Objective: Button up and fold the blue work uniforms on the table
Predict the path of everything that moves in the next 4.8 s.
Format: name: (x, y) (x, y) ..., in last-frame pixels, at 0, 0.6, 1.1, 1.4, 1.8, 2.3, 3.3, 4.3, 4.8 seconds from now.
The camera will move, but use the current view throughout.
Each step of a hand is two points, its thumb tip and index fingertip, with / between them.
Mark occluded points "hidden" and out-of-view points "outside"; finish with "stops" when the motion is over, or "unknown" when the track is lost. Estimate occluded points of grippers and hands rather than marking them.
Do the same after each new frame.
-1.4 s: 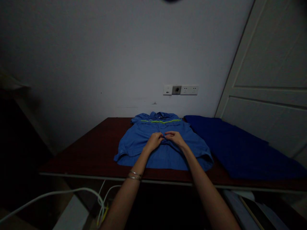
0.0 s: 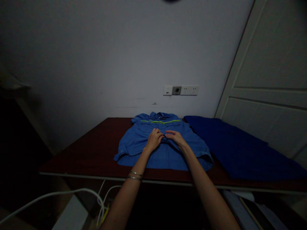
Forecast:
left hand: (164, 136)/(165, 136) (163, 137)/(165, 138) (168, 140)/(165, 136) (168, 140)/(165, 137) (166, 140)/(166, 137) (168, 140)/(165, 138) (165, 138)/(164, 140) (165, 139)/(164, 142) (163, 139)/(164, 143)

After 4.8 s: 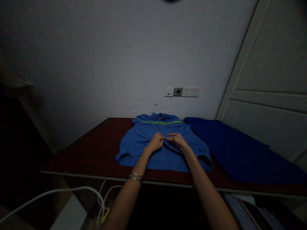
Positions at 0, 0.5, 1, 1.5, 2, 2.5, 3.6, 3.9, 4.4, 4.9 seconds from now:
left hand: (164, 140)/(165, 144) (165, 141)/(166, 141) (166, 141)/(165, 141) (164, 141)/(165, 141) (163, 140)/(164, 140) (163, 134)/(165, 138) (125, 144)/(114, 149) (125, 149)/(115, 156) (119, 153)/(117, 155) (113, 158)/(113, 158)
right hand: (167, 139)/(168, 135) (168, 138)/(169, 135) (168, 140)/(168, 136) (167, 140)/(168, 136) (167, 140)/(167, 137) (168, 135)/(169, 135) (203, 153)/(207, 151) (204, 155)/(206, 152) (208, 153)/(209, 148) (211, 163)/(211, 153)

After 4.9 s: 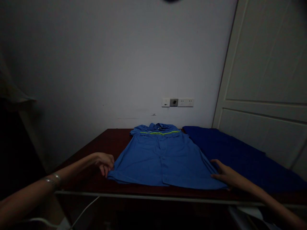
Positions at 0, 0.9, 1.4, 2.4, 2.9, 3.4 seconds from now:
left hand: (112, 172)/(112, 172) (97, 122)/(100, 123) unknown
right hand: (211, 174)/(210, 162) (201, 143)/(201, 143) (187, 136)/(190, 140) (193, 139)/(197, 142) (200, 153)/(203, 157) (205, 156)/(207, 157)

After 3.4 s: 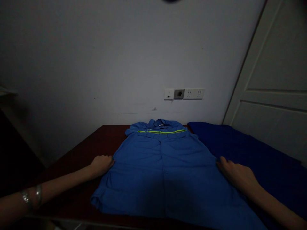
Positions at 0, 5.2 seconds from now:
blue work shirt with neon stripe: (162, 160) (158, 149)
right hand: (220, 165)/(222, 165) (181, 120)/(180, 121)

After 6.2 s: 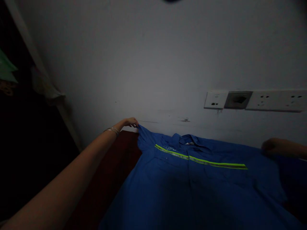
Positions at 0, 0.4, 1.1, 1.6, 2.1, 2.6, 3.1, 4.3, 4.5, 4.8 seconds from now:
blue work shirt with neon stripe: (189, 194) (188, 194) (187, 191) (189, 195) (189, 195) (188, 195) (191, 202) (189, 202) (189, 202) (191, 194)
left hand: (137, 127)/(138, 127) (147, 127)/(148, 127) (143, 142)/(152, 133) (146, 152)/(146, 147) (141, 141)/(140, 145) (132, 148)/(131, 148) (150, 140)/(150, 137) (170, 129)/(170, 126) (196, 136)/(197, 135) (238, 152)/(238, 148)

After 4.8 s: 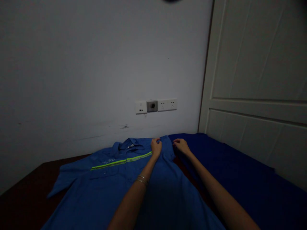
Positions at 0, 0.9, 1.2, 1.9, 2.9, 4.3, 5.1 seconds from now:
blue work shirt with neon stripe: (132, 194) (131, 190) (130, 189) (130, 187) (129, 194) stops
left hand: (159, 142)/(160, 139) (160, 147)/(161, 145) (159, 146)/(160, 147) (151, 140)/(152, 143) (158, 152)/(160, 149) (137, 144)/(136, 142) (137, 145)/(136, 141)
right hand: (175, 143)/(173, 142) (175, 149)/(173, 149) (169, 150)/(169, 150) (168, 140)/(165, 133) unknown

